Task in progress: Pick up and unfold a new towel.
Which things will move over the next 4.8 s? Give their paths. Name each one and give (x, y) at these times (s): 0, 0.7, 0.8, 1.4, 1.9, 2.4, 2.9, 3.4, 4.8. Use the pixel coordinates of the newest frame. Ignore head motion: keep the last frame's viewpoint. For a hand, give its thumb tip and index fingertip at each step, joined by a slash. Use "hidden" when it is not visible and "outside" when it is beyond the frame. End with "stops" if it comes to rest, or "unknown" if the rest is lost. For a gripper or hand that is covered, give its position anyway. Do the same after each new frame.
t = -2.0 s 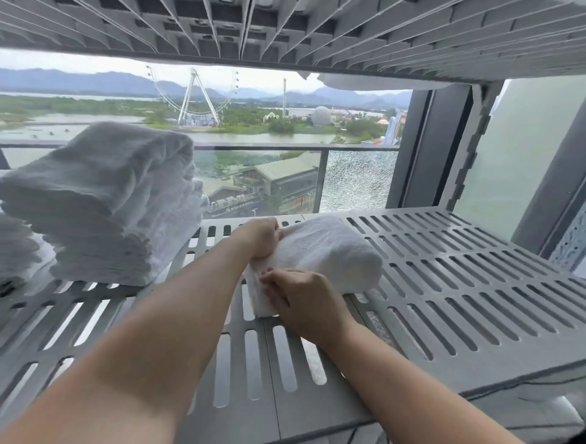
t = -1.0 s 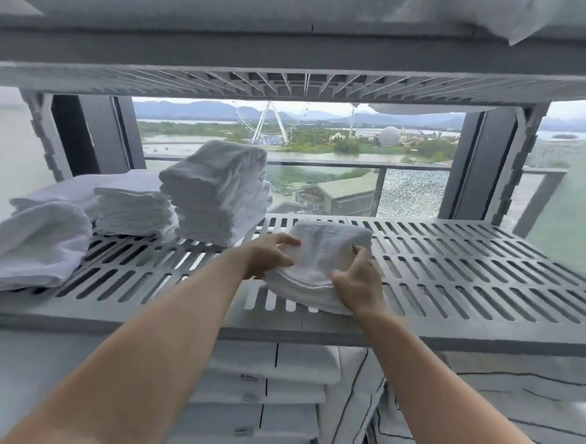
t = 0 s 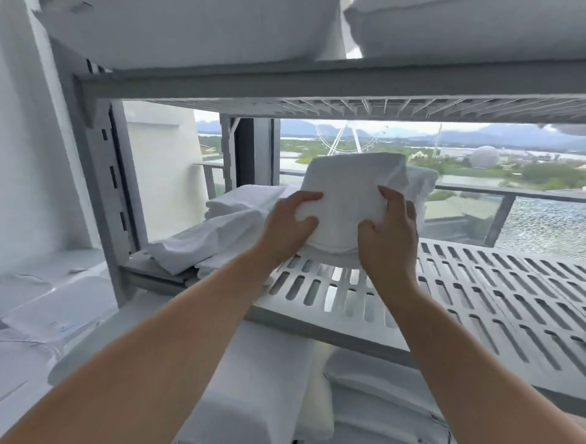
small folded white towel: (348, 201) (303, 162) (305, 157) (312, 181) stops
white towel with label: (209, 242) (209, 242) (209, 242) (209, 242) (209, 242) (209, 242) (250, 260) (262, 261) (558, 298)
left hand: (312, 221)/(322, 196) (272, 169)/(278, 153) (275, 164)/(281, 149) (297, 186)/(294, 181) (294, 184)/(292, 179) (278, 191)/(283, 177) (254, 214)/(250, 199) (222, 236)/(240, 219) (565, 278)/outside
right hand: (373, 224)/(383, 187) (317, 177)/(318, 145) (316, 173)/(316, 142) (322, 190)/(323, 185) (318, 186)/(316, 180) (308, 190)/(307, 193) (257, 213)/(266, 212) (259, 256)/(275, 248) outside

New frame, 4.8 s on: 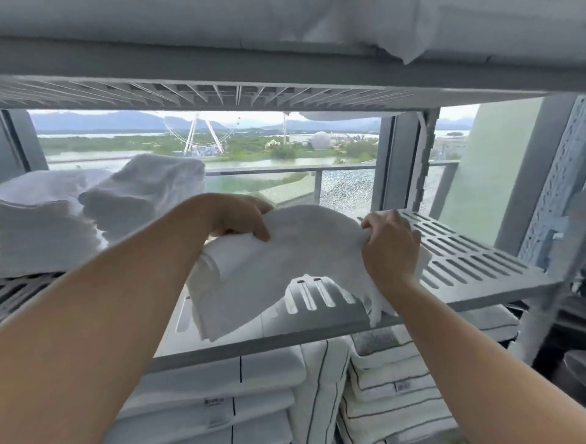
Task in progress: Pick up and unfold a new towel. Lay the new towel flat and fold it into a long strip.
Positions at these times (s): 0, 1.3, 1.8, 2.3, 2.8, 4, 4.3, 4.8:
white towel with label: (298, 252) (334, 241) (341, 246) (322, 249) (311, 183) (308, 217) (313, 222) (353, 252)
left hand: (259, 241)/(278, 234) (309, 260)/(306, 244) (308, 242)/(305, 243) (299, 243)/(288, 235) (291, 185)/(290, 171) (283, 238)/(282, 235) (267, 247)/(268, 244) (283, 279)/(289, 270)
right hand: (379, 234)/(365, 230) (335, 250)/(337, 246) (342, 222)/(344, 232) (330, 245)/(339, 238) (330, 187)/(332, 182) (353, 219)/(346, 221) (377, 224)/(367, 224) (435, 268)/(420, 272)

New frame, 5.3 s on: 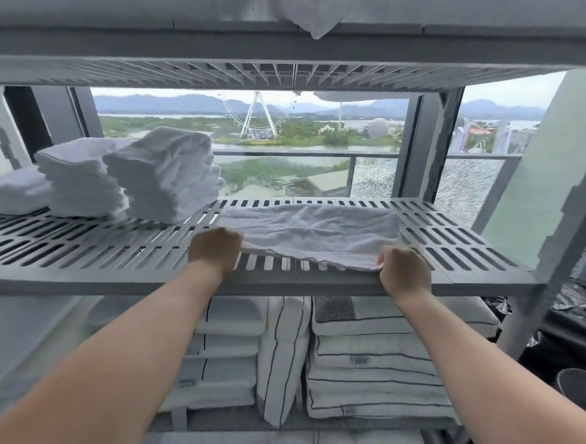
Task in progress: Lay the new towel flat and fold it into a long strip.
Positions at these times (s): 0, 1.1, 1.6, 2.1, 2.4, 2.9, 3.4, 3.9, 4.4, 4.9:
white towel with label: (309, 234) (313, 253) (317, 239) (315, 244) (309, 247) (300, 242) (307, 241) (304, 247) (293, 242) (297, 234)
left hand: (216, 246)/(229, 248) (285, 209)/(286, 194) (283, 198)/(284, 191) (289, 217)/(285, 212) (283, 222)/(284, 217) (290, 215)/(291, 224) (282, 191)/(278, 178) (288, 216)/(285, 218) (257, 193)/(261, 193) (258, 190)/(257, 184)
right hand: (398, 264)/(388, 265) (352, 194)/(344, 192) (335, 192)/(332, 191) (331, 193)/(330, 197) (319, 214)/(328, 217) (318, 197)/(320, 195) (331, 193)/(329, 195) (338, 202)/(341, 200) (331, 201)/(327, 204) (337, 192)/(337, 187)

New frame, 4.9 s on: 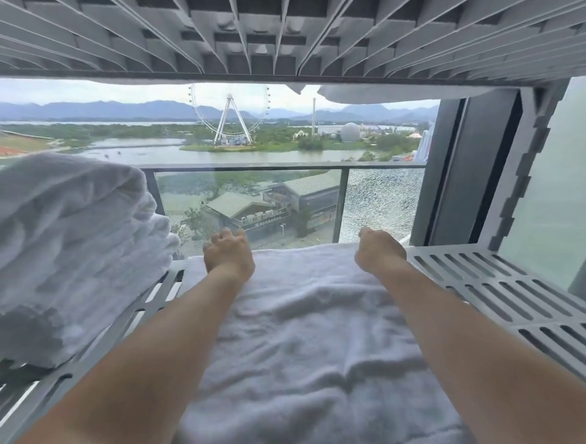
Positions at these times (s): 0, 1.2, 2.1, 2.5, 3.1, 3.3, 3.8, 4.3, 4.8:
white towel with label: (311, 334) (337, 377) (370, 431) (295, 413) (339, 430) (346, 426) (323, 423) (312, 403) (351, 405)
left hand: (238, 252)/(235, 239) (312, 336)/(310, 333) outside (146, 373)/(170, 368) outside outside outside outside outside
right hand: (371, 250)/(367, 240) (354, 354)/(350, 343) outside (380, 332)/(373, 328) outside outside outside (486, 443)/(486, 428) (519, 361)/(489, 349)

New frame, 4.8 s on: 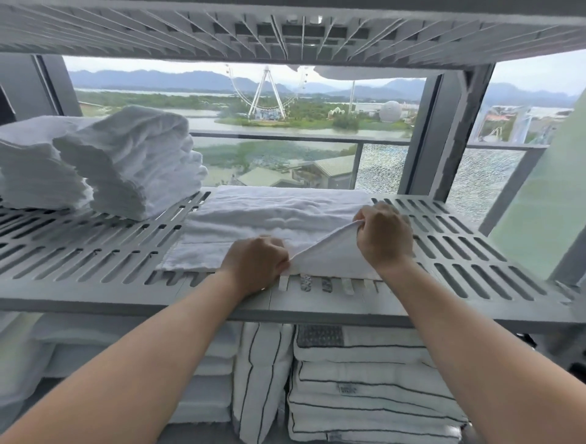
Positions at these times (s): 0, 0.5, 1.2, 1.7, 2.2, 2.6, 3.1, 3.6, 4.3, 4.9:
white towel with label: (279, 227) (292, 227) (287, 227) (278, 229) (273, 230) (281, 231) (287, 232) stops
left hand: (290, 258)/(282, 259) (277, 255)/(274, 259) (314, 260)/(305, 256) (348, 267)/(346, 268) (370, 243)/(361, 247) (365, 223)/(355, 232) (362, 232)/(355, 235) (362, 233)/(354, 236) (369, 242)/(350, 222) (369, 242)/(352, 222)
right hand: (370, 220)/(361, 218) (373, 253)/(372, 248) (400, 266)/(380, 244) (416, 265)/(394, 247) (409, 241)/(398, 249) (381, 209)/(379, 216) (358, 205)/(372, 204) (351, 197)/(361, 200) (353, 185)/(356, 187) (356, 189)/(353, 183)

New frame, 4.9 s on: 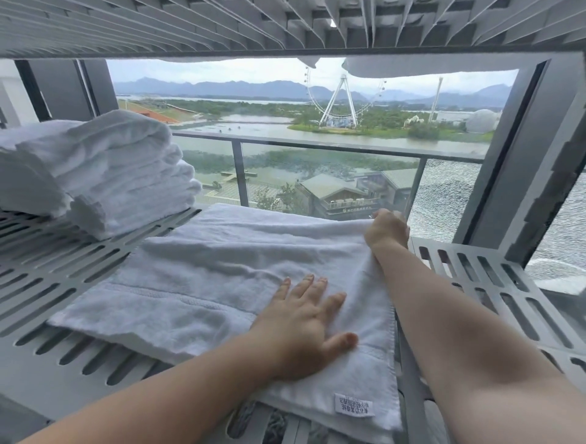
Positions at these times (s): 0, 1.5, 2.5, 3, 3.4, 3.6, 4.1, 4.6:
white towel with label: (256, 279) (241, 279) (241, 279) (245, 280) (241, 280) (227, 281) (229, 284) (258, 290)
left hand: (355, 334)/(344, 287) (200, 210)/(200, 210) (218, 202)/(223, 202) (210, 197)/(217, 197) (224, 209)/(232, 215) (212, 218)/(215, 226) (208, 225)/(212, 227) (238, 234)/(242, 222)
right hand: (378, 228)/(377, 218) (36, 311)/(69, 306) (72, 288)/(74, 290) (60, 300)/(74, 290) (66, 296)/(79, 296) (56, 299)/(72, 301) (54, 280)/(73, 293) (294, 251)/(312, 243)

